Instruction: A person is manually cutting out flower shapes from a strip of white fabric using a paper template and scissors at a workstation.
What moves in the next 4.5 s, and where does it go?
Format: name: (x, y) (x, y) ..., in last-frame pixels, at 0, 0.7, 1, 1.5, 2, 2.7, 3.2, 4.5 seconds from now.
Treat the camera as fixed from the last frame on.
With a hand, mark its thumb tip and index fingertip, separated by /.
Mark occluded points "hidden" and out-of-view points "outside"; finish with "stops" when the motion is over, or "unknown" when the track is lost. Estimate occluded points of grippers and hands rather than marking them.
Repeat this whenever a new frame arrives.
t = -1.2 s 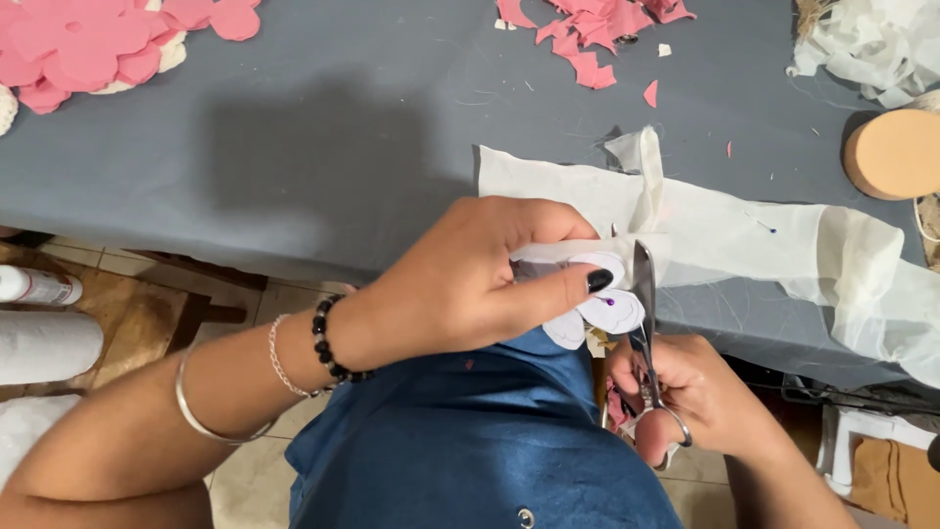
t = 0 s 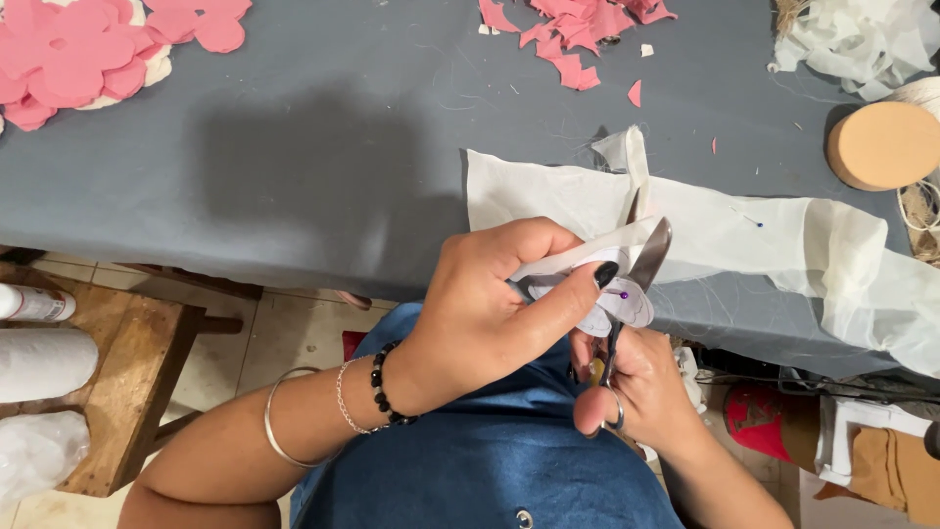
large metal scissors: (620, 316) (617, 313) (617, 313) (627, 315) (629, 318) (919, 7) (710, 41) (822, 37)
white paper flower template pinned to fabric: (599, 288) (596, 283) (588, 281) (562, 281) (525, 276) (580, 130) (545, 145) outside
narrow folded white fabric strip: (636, 188) (634, 186) (633, 186) (631, 189) (625, 189) (605, 237) (588, 241) (607, 193)
left hand: (583, 271)/(581, 284) (584, 264)/(573, 278) (578, 263)/(574, 275) (559, 264)/(516, 273) (524, 266)/(477, 257) (596, 121)/(567, 105) (560, 149)/(524, 128) outside/(537, 44)
right hand: (595, 418)/(586, 373) (587, 404)/(596, 372) (591, 401)/(603, 367) (581, 394)/(625, 370) (599, 401)/(645, 375) (745, 123)/(769, 78) (606, 144)/(637, 113) (760, 113)/(700, 99)

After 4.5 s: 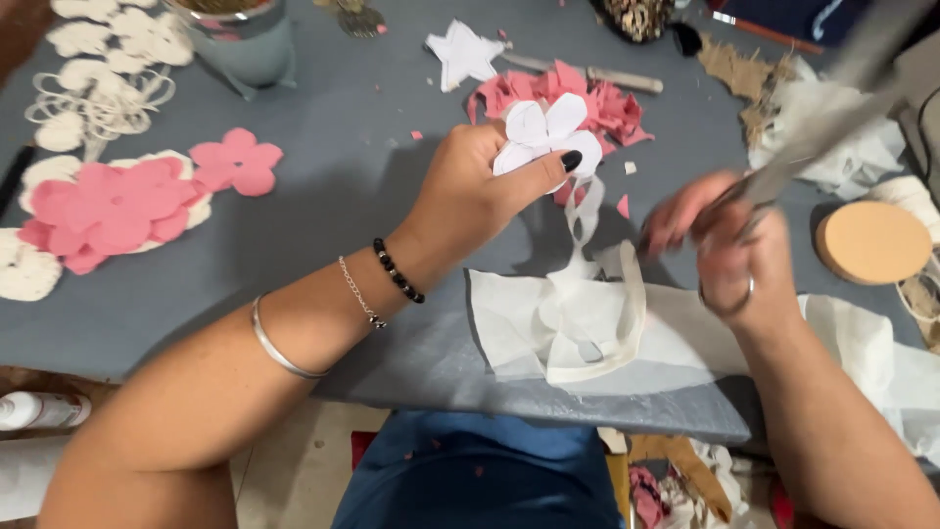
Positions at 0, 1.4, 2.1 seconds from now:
large metal scissors: (771, 179) (609, 213) (615, 219)
narrow folded white fabric strip: (599, 309) (577, 311) (577, 311)
left hand: (566, 153)/(521, 190) (571, 159)/(538, 194) (573, 164)/(542, 192)
right hand: (727, 246)/(675, 223) (593, 338)/(582, 302) (584, 338)/(593, 308)

